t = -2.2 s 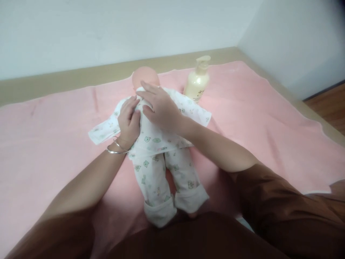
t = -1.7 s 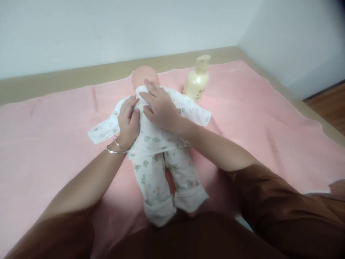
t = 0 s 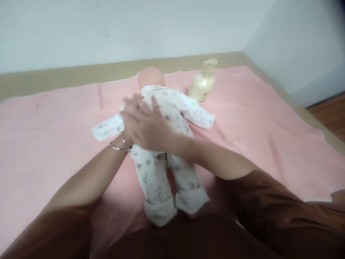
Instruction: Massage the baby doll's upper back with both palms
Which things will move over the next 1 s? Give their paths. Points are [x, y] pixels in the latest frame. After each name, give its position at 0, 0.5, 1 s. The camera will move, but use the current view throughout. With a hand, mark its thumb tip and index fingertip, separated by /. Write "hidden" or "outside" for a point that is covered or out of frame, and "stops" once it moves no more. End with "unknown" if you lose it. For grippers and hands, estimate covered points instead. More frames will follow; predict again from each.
right hand: [136, 128]/[123, 118] [121, 152]/[118, 138] [161, 69]/[148, 30]

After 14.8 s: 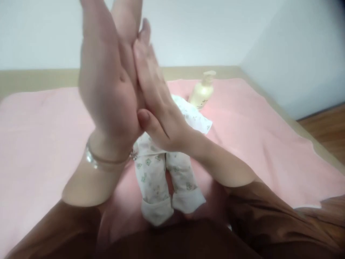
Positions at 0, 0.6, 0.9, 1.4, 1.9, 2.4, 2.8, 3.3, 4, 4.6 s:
right hand: [143, 103]/[122, 77] [155, 101]/[149, 92] [162, 97]/[160, 91] [163, 99]/[158, 96] [151, 112]/[144, 105] [149, 119]/[147, 105] [158, 104]/[155, 94] [150, 119]/[145, 106] [150, 115]/[148, 103] [158, 102]/[157, 91]

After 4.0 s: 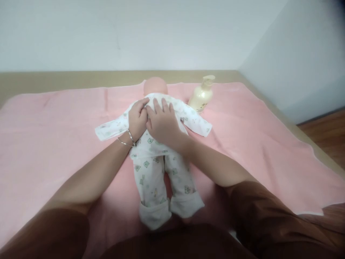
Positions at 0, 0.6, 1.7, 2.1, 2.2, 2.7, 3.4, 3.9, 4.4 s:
left hand: [144, 111]/[150, 101] [149, 112]/[154, 103] [154, 111]/[157, 107] [153, 108]/[153, 103] [154, 110]/[155, 104] [152, 107]/[155, 105] [158, 114]/[158, 105] [154, 110]/[154, 101] [155, 112]/[158, 110]
right hand: [150, 117]/[148, 106] [158, 105]/[157, 94] [159, 109]/[160, 109] [159, 106]/[162, 101] [159, 106]/[162, 99] [163, 113]/[163, 117] [160, 104]/[163, 106] [162, 114]/[158, 111] [159, 106]/[160, 97]

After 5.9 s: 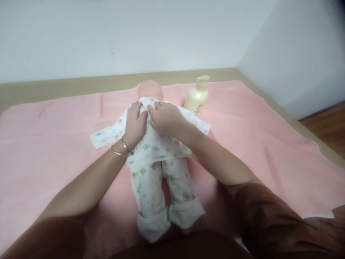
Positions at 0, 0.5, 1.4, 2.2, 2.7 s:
right hand: [154, 116]/[153, 113] [153, 111]/[153, 101] [156, 116]/[155, 118] [158, 120]/[155, 118] [154, 111]/[148, 106]

